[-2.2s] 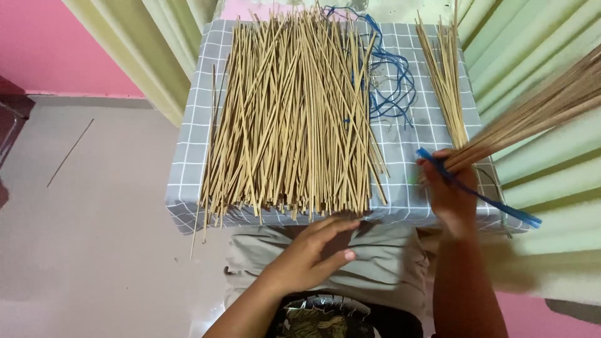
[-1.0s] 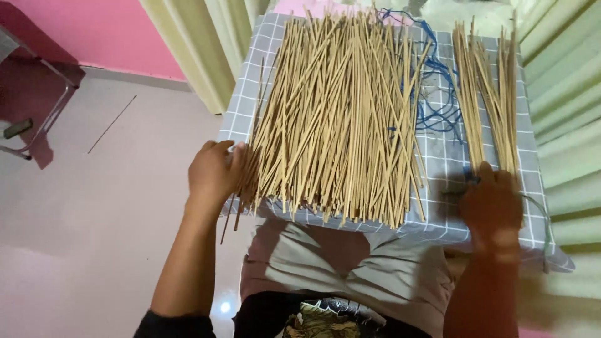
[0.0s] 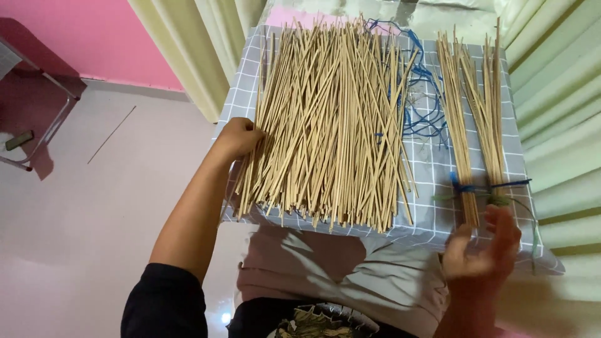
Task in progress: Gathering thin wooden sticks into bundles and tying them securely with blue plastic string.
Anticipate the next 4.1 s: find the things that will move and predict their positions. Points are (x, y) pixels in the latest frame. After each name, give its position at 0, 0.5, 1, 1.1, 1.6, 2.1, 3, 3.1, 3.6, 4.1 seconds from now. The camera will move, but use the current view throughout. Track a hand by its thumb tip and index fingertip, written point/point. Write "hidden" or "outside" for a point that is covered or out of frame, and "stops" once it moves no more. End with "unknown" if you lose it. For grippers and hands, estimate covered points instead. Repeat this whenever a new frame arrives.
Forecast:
untied bundle of thin wooden sticks: (254, 127) (242, 109) (272, 103) (265, 112) (243, 118) (263, 117) (408, 142) (390, 135) (427, 139) (449, 146)
left hand: (260, 135)/(256, 139) (243, 119)/(241, 121) (278, 128)/(291, 141) (287, 150)/(304, 160) (300, 189)/(314, 203) (331, 210)/(348, 225) (361, 226)/(369, 235) (357, 223)/(365, 227) (362, 229)/(367, 236) (366, 230)/(371, 226)
right hand: (468, 233)/(492, 208) (461, 233)/(496, 211) (372, 240)/(362, 211) (328, 259)/(319, 218) (341, 250)/(344, 221) (339, 251)/(331, 255) (370, 214)/(360, 231) (376, 217)/(366, 209) (372, 216)/(374, 215) (372, 219)/(372, 212)

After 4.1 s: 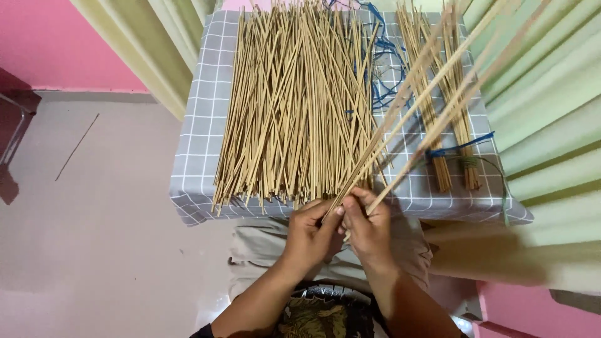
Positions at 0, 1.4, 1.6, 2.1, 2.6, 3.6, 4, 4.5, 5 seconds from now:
untied bundle of thin wooden sticks: (413, 115) (464, 130) (474, 136) (482, 162) (496, 96) (500, 107) (502, 112) (501, 113) (509, 127)
small handful of thin wooden sticks: hidden hidden hidden hidden hidden (228, 116) (227, 114) (206, 99) (234, 106)
left hand: (342, 208)/(347, 204) (348, 218)/(353, 205) (346, 217)/(353, 205) (359, 232)/(359, 205) (242, 167)/(239, 158) (229, 139)/(218, 137) (227, 133)/(221, 145) (208, 122)/(210, 135) (236, 129)/(249, 151)
right hand: (348, 196)/(349, 190) (358, 199)/(362, 190) (360, 199)/(358, 198) (382, 198)/(406, 162) (431, 143)/(422, 153) (425, 149)/(410, 166) (425, 153)/(408, 169) (426, 153)/(407, 170) (430, 156)/(411, 166)

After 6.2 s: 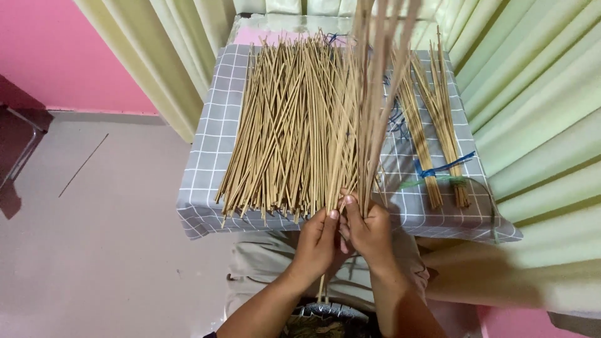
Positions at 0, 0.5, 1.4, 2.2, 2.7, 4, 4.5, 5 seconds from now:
untied bundle of thin wooden sticks: (377, 103) (464, 134) (446, 125) (475, 150) (474, 147) (472, 144) (528, 166) (446, 108)
small handful of thin wooden sticks: (342, 155) (348, 156) (361, 155) (360, 155) (395, 146) (401, 143) hidden hidden
left hand: (336, 215)/(344, 227) (336, 216)/(342, 228) (338, 222)/(347, 243) (337, 222)/(346, 246) (342, 226)/(348, 249) (348, 233)/(339, 250) (341, 245)/(345, 231) (332, 240)/(336, 232)
right hand: (346, 202)/(337, 194) (368, 191)/(358, 188) (362, 199)/(355, 199) (364, 199)/(351, 206) (359, 205)/(352, 204) (357, 209)/(354, 196) (559, 137)/(551, 151) (402, 176)/(400, 183)

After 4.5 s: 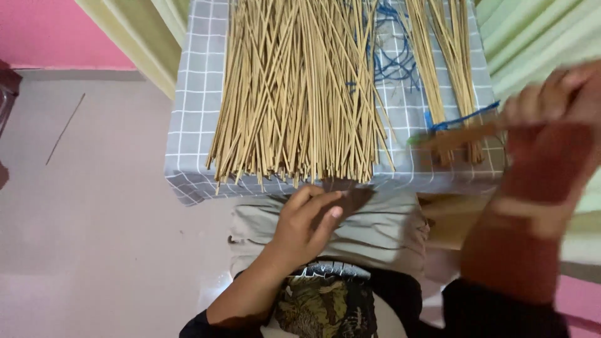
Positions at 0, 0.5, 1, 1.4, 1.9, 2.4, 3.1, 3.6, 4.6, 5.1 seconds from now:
untied bundle of thin wooden sticks: (549, 105) (451, 43) (471, 60) (478, 55) (492, 48) (504, 42) (469, 49) (481, 71) (439, 63) (468, 77)
small handful of thin wooden sticks: hidden hidden hidden (213, 95) (197, 73) (162, 42) (399, 59) (319, 88) (361, 90) (394, 82)
left hand: (337, 209)/(341, 193) (327, 204)/(331, 194) (212, 115)/(209, 125) (212, 112)/(206, 118) (201, 114)/(184, 95) (158, 77)/(143, 53) (344, 173)/(342, 191) (318, 173)/(333, 190) (336, 180)/(346, 200) (336, 189)/(342, 212)
right hand: (593, 67)/(580, 85) (400, 127)/(398, 135) (405, 120)/(394, 130) (404, 120)/(392, 137) (405, 122)/(393, 138) (410, 119)/(398, 134) (350, 158)/(340, 163) (361, 158)/(347, 157) (350, 162)/(341, 170) (361, 164)/(359, 155)

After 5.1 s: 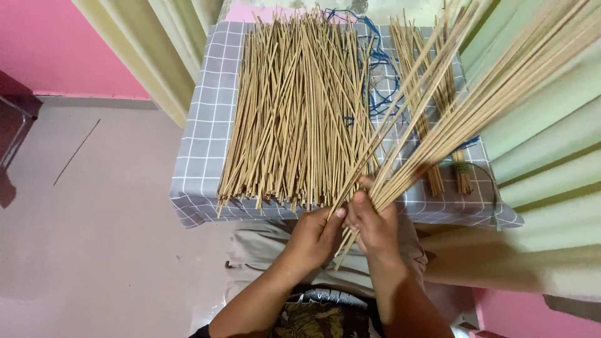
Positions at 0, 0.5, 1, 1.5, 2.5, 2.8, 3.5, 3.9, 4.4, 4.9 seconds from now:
untied bundle of thin wooden sticks: (460, 117) (470, 118) (479, 131) (471, 126) (496, 113) (497, 112) (478, 122) (492, 120) (498, 116) (507, 116)
small handful of thin wooden sticks: (394, 117) (355, 132) (423, 122) hidden hidden hidden hidden hidden hidden hidden
small handful of thin wooden sticks: hidden hidden hidden hidden hidden hidden (240, 131) (232, 121) (221, 104) (250, 94)
left hand: (337, 211)/(341, 233) (334, 213)/(338, 236) (344, 216)/(345, 240) (346, 217)/(343, 228) (344, 236)/(339, 233) (326, 228)/(324, 225) (241, 147)/(231, 145) (228, 136)/(225, 141) (217, 135)/(216, 137) (241, 125)/(261, 147)
right hand: (362, 189)/(361, 181) (367, 188)/(360, 179) (359, 190)/(352, 192) (381, 191)/(366, 179) (413, 160)/(408, 169) (415, 158)/(410, 174) (409, 159)/(403, 175) (410, 160)/(405, 174) (411, 161)/(406, 175) (422, 164)/(409, 179)

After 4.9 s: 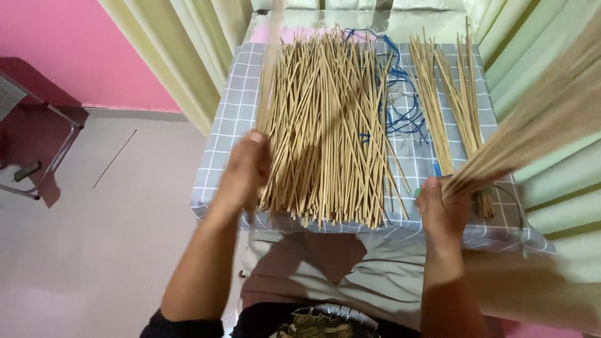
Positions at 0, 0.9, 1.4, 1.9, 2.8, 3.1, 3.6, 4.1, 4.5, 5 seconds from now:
untied bundle of thin wooden sticks: (526, 127) (484, 154) (496, 143) (498, 168) (501, 184) (494, 167) (481, 144) (514, 170) (534, 136) (414, 117)
small handful of thin wooden sticks: (266, 103) (318, 119) (326, 127) (352, 123) (411, 142) (391, 155) (417, 143) hidden hidden hidden
left hand: (257, 132)/(275, 154) (330, 169)/(343, 169) (328, 186)/(338, 192) (335, 205)/(342, 217) (355, 224)/(356, 234) (357, 224)/(358, 240) (355, 225)/(359, 247) (358, 236)/(354, 224) (360, 239)/(358, 231) (388, 209)/(364, 126)
right hand: (436, 174)/(423, 189) (351, 215)/(351, 205) (372, 212)/(361, 201) (386, 195)/(379, 198) (373, 209)/(378, 197) (380, 204)/(383, 202) (369, 214)/(368, 198) (422, 207)/(424, 204) (429, 177)/(431, 177) (366, 187)/(374, 194)

